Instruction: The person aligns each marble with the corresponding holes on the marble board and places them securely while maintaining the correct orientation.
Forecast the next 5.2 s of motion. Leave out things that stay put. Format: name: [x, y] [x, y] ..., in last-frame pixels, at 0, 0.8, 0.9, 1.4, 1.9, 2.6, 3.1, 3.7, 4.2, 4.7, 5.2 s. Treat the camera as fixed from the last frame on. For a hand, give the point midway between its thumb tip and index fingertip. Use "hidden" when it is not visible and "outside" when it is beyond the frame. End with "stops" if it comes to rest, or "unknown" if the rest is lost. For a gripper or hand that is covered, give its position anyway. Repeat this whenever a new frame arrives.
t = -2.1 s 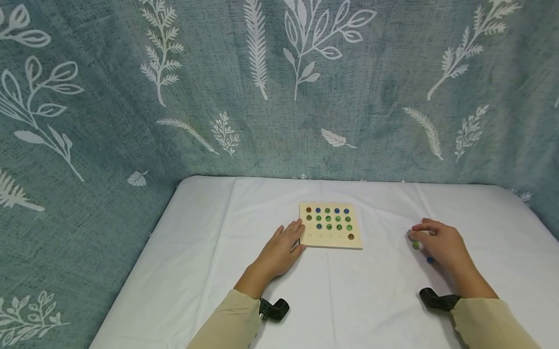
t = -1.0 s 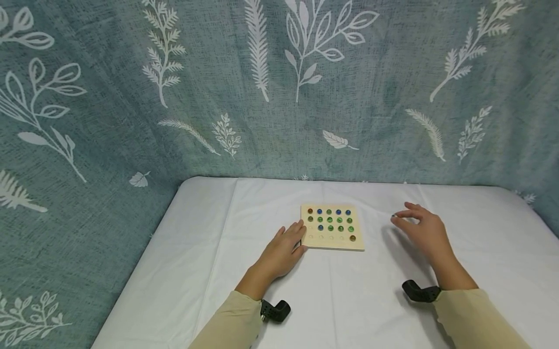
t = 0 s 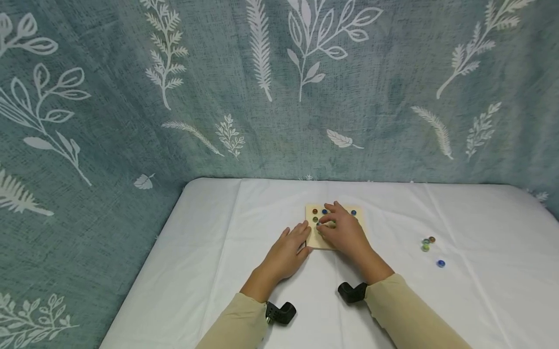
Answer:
amber brown glass marble: [431, 239] [431, 239] [431, 239] [431, 239] [431, 239] [431, 239] [433, 239] [432, 239] [433, 238] [426, 230] [369, 228]
right hand: [323, 223] [321, 227] [321, 226] [348, 214] [400, 214] [436, 228] [432, 233] [431, 235] [433, 233] [425, 225] [373, 226]

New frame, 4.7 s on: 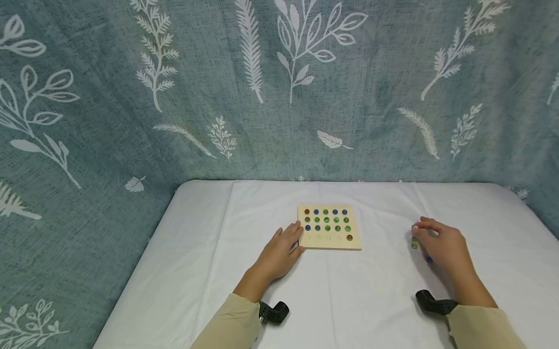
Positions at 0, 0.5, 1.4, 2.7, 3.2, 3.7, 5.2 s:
amber brown glass marble: [414, 227] [360, 226] [339, 237] stops
right hand: [413, 222] [363, 225] [344, 234] [346, 232] [387, 219] [426, 242] [425, 247]

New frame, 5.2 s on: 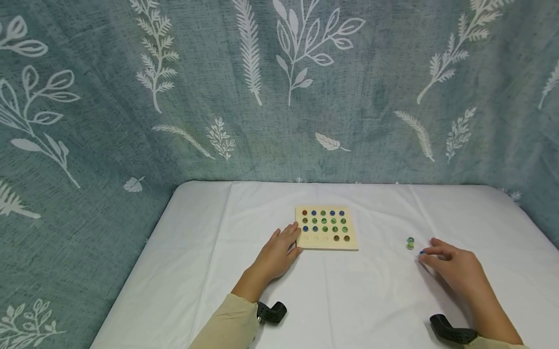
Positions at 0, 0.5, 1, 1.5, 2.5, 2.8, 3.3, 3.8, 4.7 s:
blue glass marble: [422, 252] [365, 236] [337, 232] [329, 235] stops
right hand: [421, 248] [369, 233] [342, 230] [334, 233] [332, 235] [336, 231] [383, 221] [414, 236] [413, 243]

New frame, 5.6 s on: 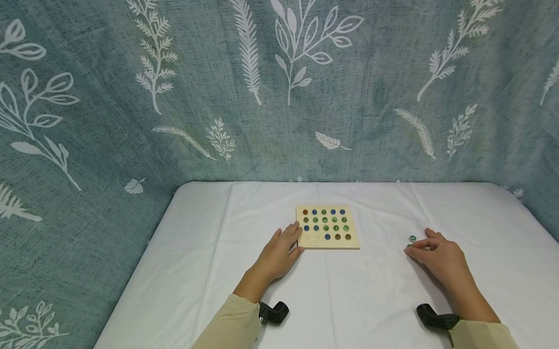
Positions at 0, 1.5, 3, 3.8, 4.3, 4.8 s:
light green glass marble: [408, 246] [325, 232] [317, 237] stops
right hand: [411, 246] [329, 231] [353, 222] [416, 224] [412, 231] [412, 235]

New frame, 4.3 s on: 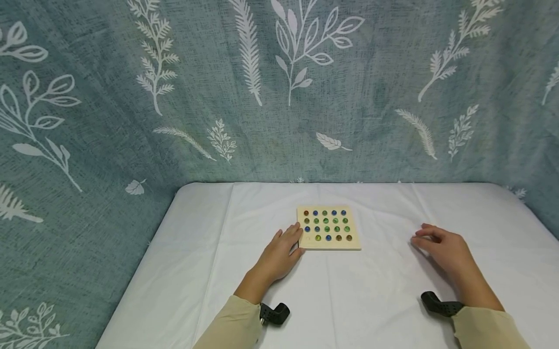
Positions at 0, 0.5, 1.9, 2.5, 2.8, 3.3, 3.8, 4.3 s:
teal green glass marble: [413, 238] [413, 239] [402, 233] [326, 230] [313, 233] [309, 235] stops
right hand: [414, 232] [413, 235] [400, 229] [331, 229] [318, 235] stops

